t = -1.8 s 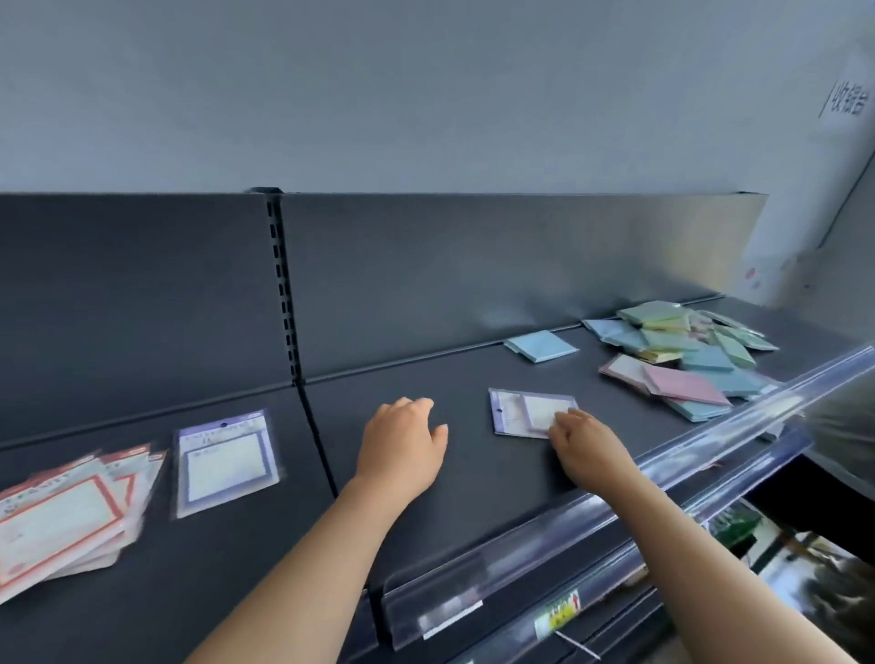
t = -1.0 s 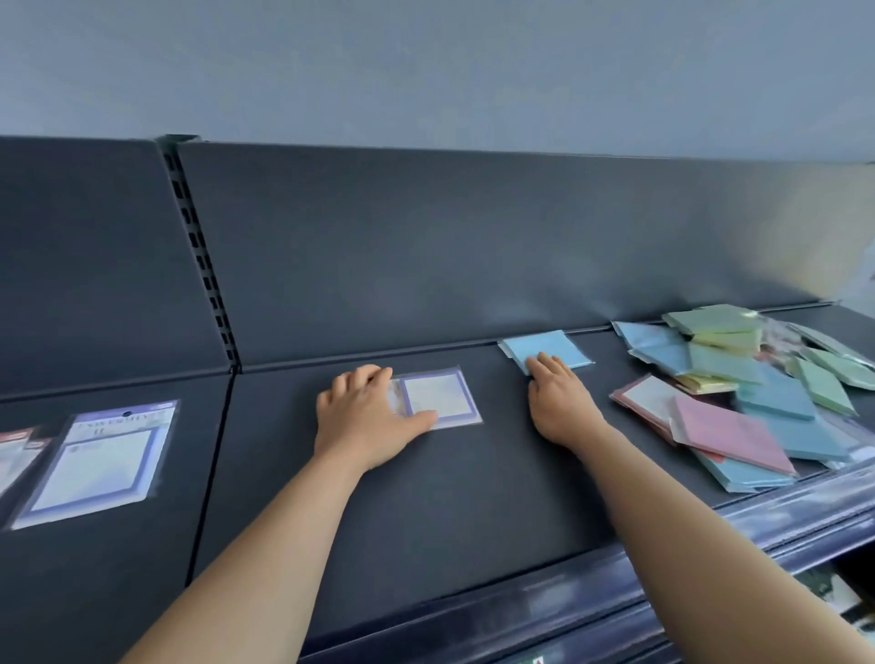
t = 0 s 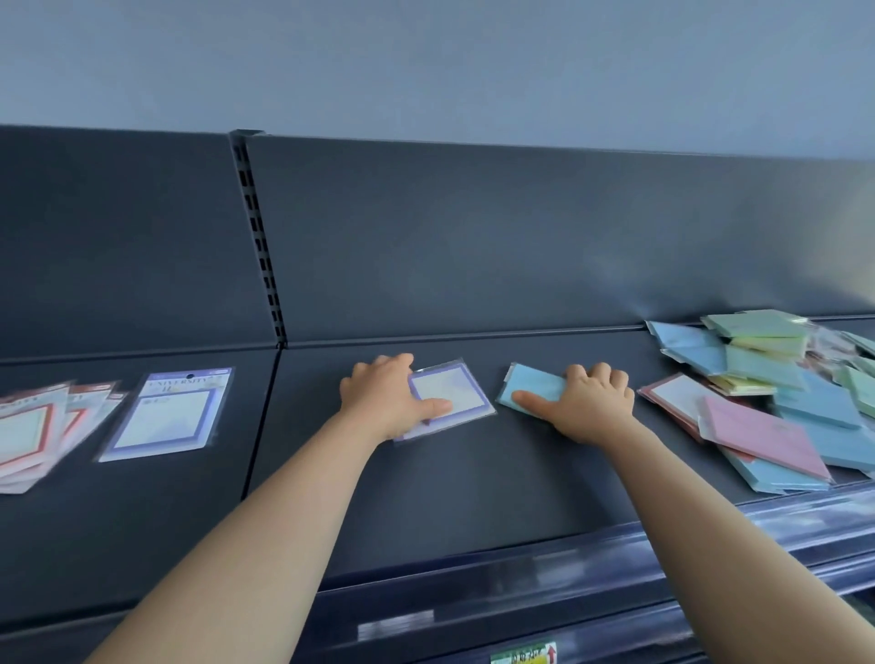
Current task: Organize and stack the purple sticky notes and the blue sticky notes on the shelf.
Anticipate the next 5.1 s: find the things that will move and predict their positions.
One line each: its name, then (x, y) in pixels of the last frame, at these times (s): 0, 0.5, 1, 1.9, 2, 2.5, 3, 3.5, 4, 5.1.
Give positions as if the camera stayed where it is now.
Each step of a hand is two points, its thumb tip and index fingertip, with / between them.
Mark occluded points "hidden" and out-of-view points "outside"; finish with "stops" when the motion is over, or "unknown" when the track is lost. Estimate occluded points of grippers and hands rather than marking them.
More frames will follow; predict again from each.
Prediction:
purple-bordered sticky note pack: (440, 398) (345, 401) (162, 407) (175, 411) stops
rectangular blue sticky note pack: (540, 392) (461, 389) (287, 362) (84, 390) (28, 393) outside outside outside stops
left hand: (447, 401)/(411, 366) (337, 388)/(310, 381) (135, 392)/(123, 390) outside outside outside outside outside (64, 429)/(90, 423) (524, 406)/(513, 400)
right hand: (516, 389)/(570, 376) (477, 377)/(475, 366) (309, 355)/(295, 337) (67, 377)/(28, 352) (3, 378)/outside outside outside outside (198, 439)/(234, 423) (691, 429)/(711, 403)

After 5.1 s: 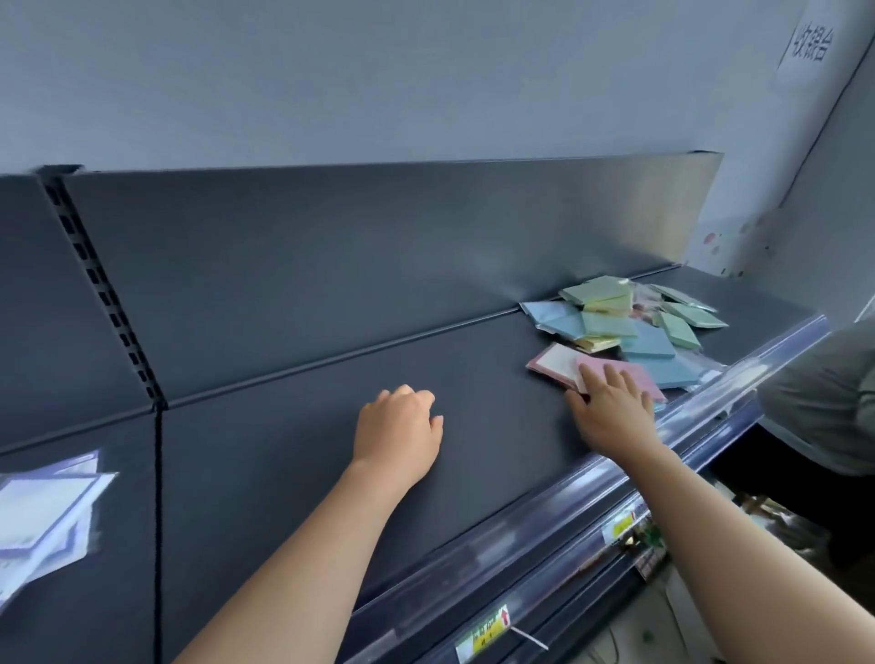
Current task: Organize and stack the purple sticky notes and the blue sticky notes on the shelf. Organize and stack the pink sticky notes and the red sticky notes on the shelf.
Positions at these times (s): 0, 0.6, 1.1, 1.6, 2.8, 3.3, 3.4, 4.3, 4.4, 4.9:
pink sticky note pack: (622, 376) (524, 381) (489, 385) (420, 407) (371, 405) (213, 414) (144, 432) outside hidden outside
red-bordered sticky note pack: (563, 363) (465, 392) (456, 410) (422, 420) (399, 394) (321, 384) (290, 385) outside outside outside
red-bordered sticky note pack: hidden (577, 368) (534, 371) (494, 396) (436, 417) (376, 381) (345, 380) outside outside outside
left hand: (436, 406)/(425, 403) (473, 379)/(444, 366) (433, 389)/(410, 371) (385, 418)/(349, 419) (332, 420)/(305, 405) (177, 442)/(147, 426) (107, 458)/(72, 451) unknown
right hand: (571, 390)/(580, 364) (509, 398)/(483, 383) (515, 386)/(521, 398) (473, 414)/(478, 393) (430, 405)/(456, 360) (369, 385)/(373, 359) (342, 380)/(345, 357) outside outside outside

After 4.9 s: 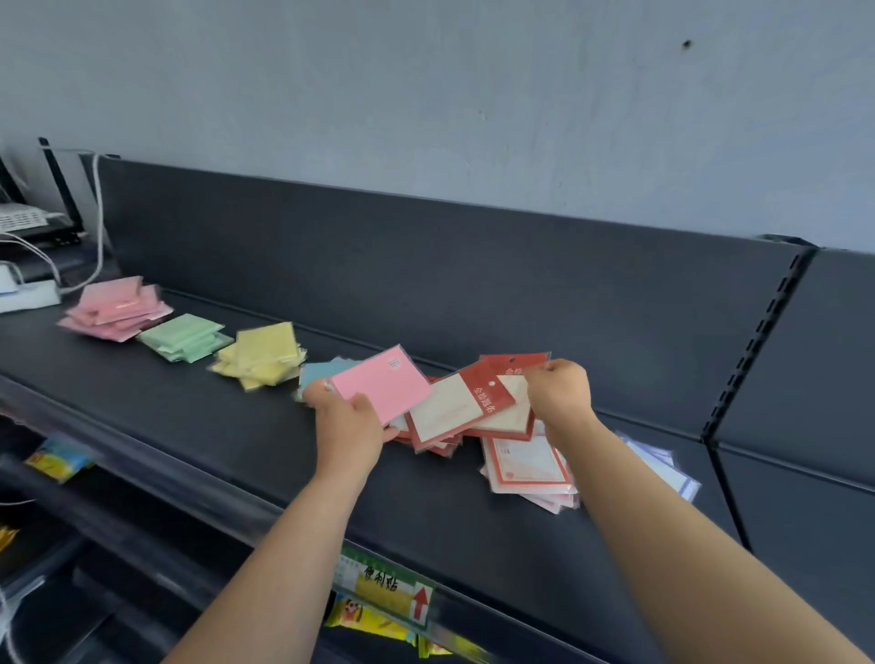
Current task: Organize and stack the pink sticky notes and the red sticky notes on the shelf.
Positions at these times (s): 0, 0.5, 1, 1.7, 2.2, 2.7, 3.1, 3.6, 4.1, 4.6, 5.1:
pink sticky note pack: (379, 386) (350, 379) (278, 345) (160, 314) (106, 286) (117, 290) (115, 289) (115, 289) hidden hidden hidden
red-bordered sticky note pack: (458, 404) (431, 408) (431, 408) (431, 408) (431, 408) (431, 408) (431, 408) (431, 408) (431, 408) (431, 408) hidden
red-bordered sticky note pack: (510, 396) (485, 385) (481, 413) stops
left hand: (354, 401)/(337, 378) (321, 394)/(301, 371) (233, 353)/(234, 334) (115, 333)/(118, 306) (65, 296)/(74, 276) (82, 296)/(94, 289) (106, 296)/(116, 289) (190, 337)/(202, 329) (370, 437)/(390, 423) (635, 535)/(641, 526) outside
right hand: (541, 378)/(546, 380) (519, 358)/(517, 354) (350, 344)/(366, 324) (186, 319)/(196, 306) (134, 294)/(123, 292) (134, 293)/(139, 300) (152, 292)/(175, 293) (227, 347)/(246, 348) (419, 479)/(449, 451) (740, 628)/(766, 625) outside

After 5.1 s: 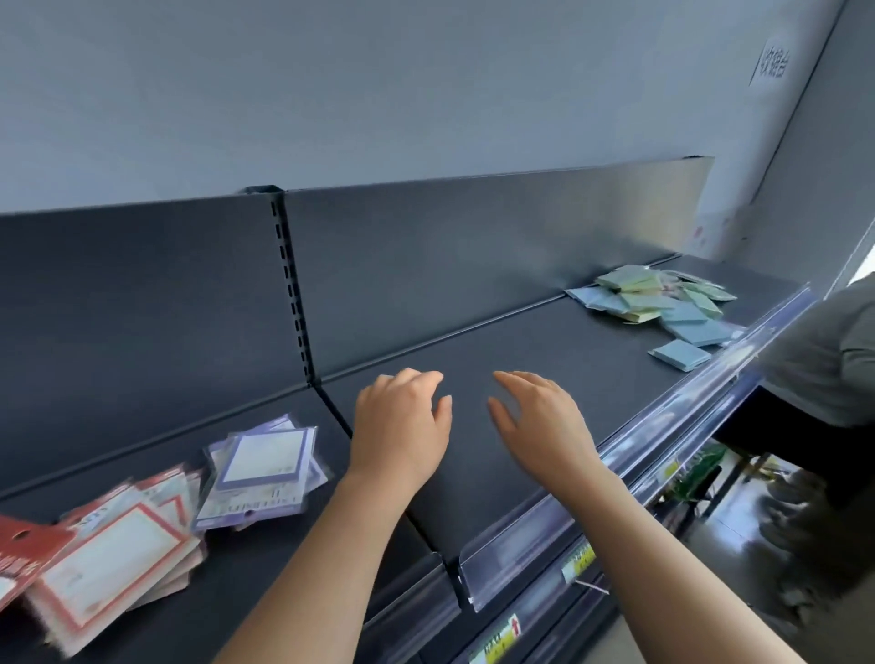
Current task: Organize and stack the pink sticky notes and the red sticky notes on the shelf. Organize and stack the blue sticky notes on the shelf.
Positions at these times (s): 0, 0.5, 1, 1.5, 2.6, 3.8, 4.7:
square blue sticky note pack: (681, 355) (681, 355) (631, 337) (629, 340) (526, 448) stops
square blue sticky note pack: (682, 312) (682, 312) (682, 312) hidden (668, 315) (558, 371) (557, 372)
square blue sticky note pack: (700, 331) (700, 331) (700, 331) (700, 331) (700, 331) (700, 331) (584, 406)
green sticky note pack: (647, 300) (647, 300) (647, 300) (647, 300) (604, 314) (473, 377) (470, 368)
green sticky note pack: (628, 277) (628, 277) (628, 277) (628, 277) (602, 284) (485, 322) (464, 330)
pile of mixed sticky note packs: (663, 294) (663, 294) (663, 294) (663, 294) (644, 304) (535, 349) (497, 344)
left hand: (444, 386)/(439, 362) (553, 353)/(539, 349) (572, 348)/(556, 349) (619, 317)/(596, 318) (677, 310)/(633, 280) (565, 350)/(523, 317) (538, 402)/(520, 382)
right hand: (496, 396)/(502, 386) (626, 361)/(628, 353) (617, 343)/(604, 339) (652, 291)/(652, 276) (664, 285)/(662, 280) (574, 323)/(578, 312) (589, 424)/(547, 373)

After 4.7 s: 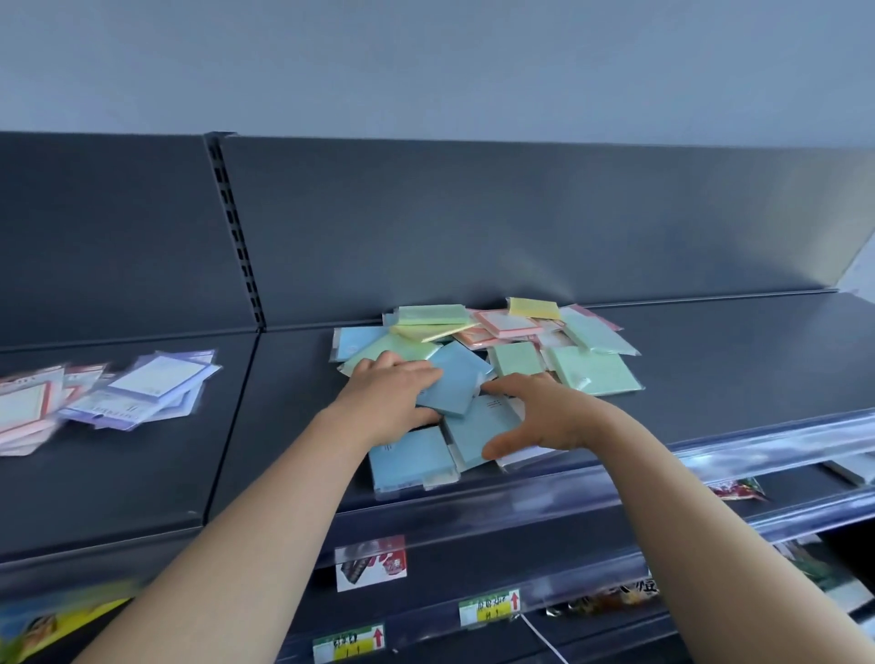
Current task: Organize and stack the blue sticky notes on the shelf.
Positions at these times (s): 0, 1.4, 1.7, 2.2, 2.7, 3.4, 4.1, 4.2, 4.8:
square blue sticky note pack: (412, 459) (412, 459) (412, 459) (412, 459) (412, 459) (412, 459) (412, 459) (412, 459) (423, 445)
square blue sticky note pack: (453, 379) (79, 415) outside outside outside hidden hidden hidden hidden
square blue sticky note pack: (481, 430) (221, 373) outside outside outside outside stops
left hand: (442, 410)/(441, 383) (117, 408)/(140, 369) outside outside outside outside (11, 394)/(42, 394) (93, 399)/(108, 408) (409, 462)/(389, 420)
right hand: (479, 452)/(477, 383) (256, 349)/(261, 333) outside/(6, 327) outside outside outside (132, 383)/(164, 360) (213, 389)/(240, 365) (431, 427)/(427, 420)

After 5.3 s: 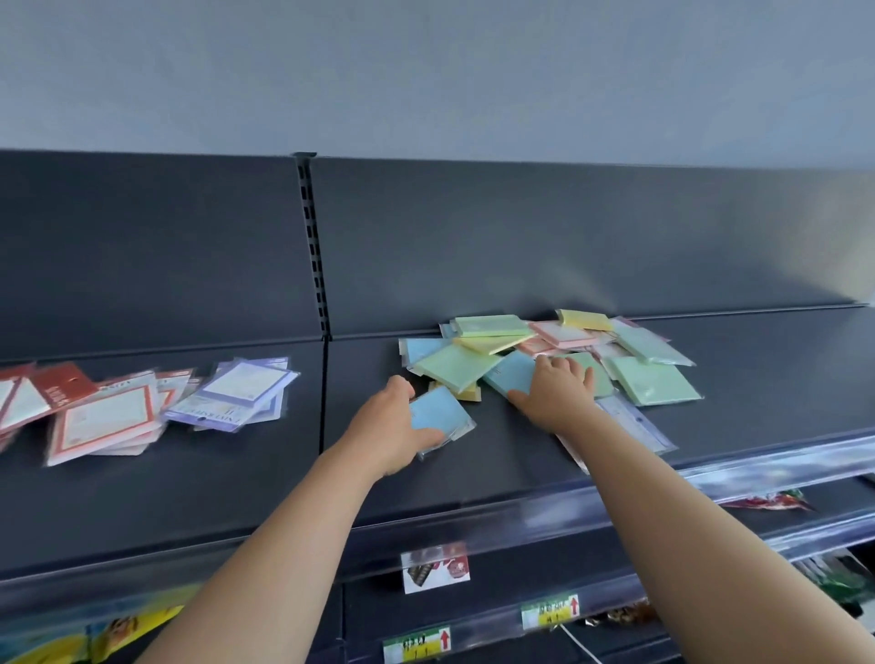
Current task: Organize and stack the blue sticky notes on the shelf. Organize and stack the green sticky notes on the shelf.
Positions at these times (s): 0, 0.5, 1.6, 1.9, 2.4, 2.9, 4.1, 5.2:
square blue sticky note pack: (439, 416) (435, 407) outside outside outside outside hidden hidden
square blue sticky note pack: (514, 374) (521, 398) outside outside outside outside hidden hidden
green sticky note pack: (455, 364) (455, 364) (455, 364) (455, 364) (455, 364) (455, 364) (455, 364) (421, 372)
left hand: (441, 430)/(412, 397) (427, 415)/(418, 386) outside outside outside outside (396, 388)/(386, 382) (394, 356)/(379, 351)
right hand: (509, 387)/(544, 357) (530, 397)/(534, 372) outside/(2, 336) outside outside outside (475, 397)/(485, 365) (475, 346)/(481, 337)

